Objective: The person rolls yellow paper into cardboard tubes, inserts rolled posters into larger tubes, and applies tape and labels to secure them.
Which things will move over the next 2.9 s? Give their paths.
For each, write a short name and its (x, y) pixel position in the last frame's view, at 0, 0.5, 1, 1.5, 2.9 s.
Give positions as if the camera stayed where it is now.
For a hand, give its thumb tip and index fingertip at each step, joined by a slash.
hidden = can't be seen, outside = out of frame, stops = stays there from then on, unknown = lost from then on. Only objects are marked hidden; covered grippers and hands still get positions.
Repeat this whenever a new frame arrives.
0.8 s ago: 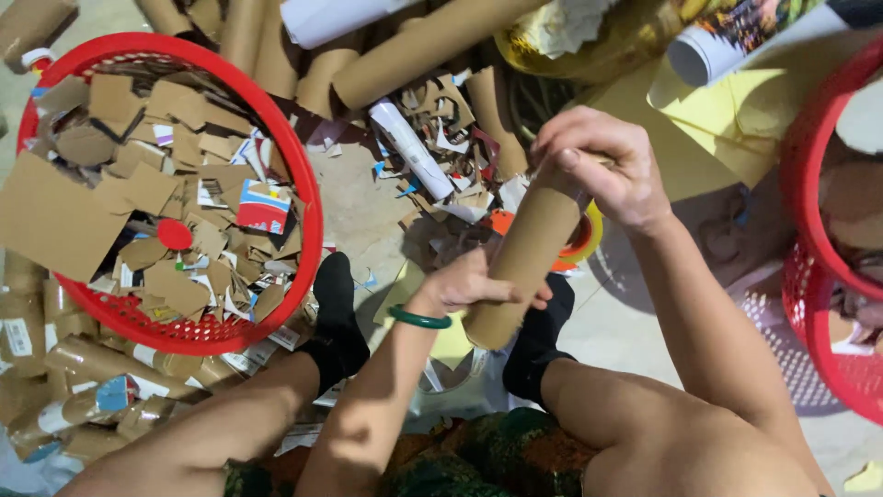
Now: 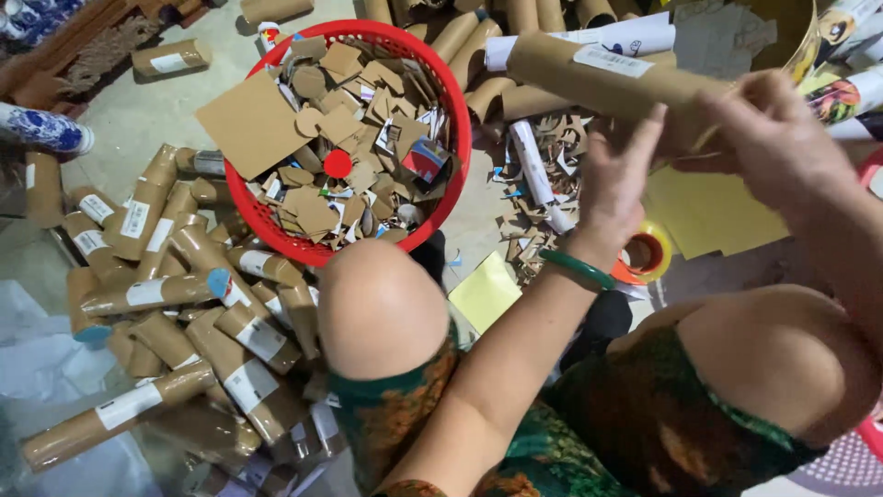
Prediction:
taped cardboard tube with barcode label: (621, 87) (551, 119) (378, 128) outside hidden
left hand: (655, 114)/(637, 98) (595, 144)/(595, 141) (455, 166)/(438, 130) (383, 168)/(256, 174) (549, 233)/(517, 220)
right hand: (707, 104)/(722, 99) (608, 172)/(641, 147) (488, 164)/(482, 107) (480, 169)/(468, 127) (608, 229)/(627, 205)

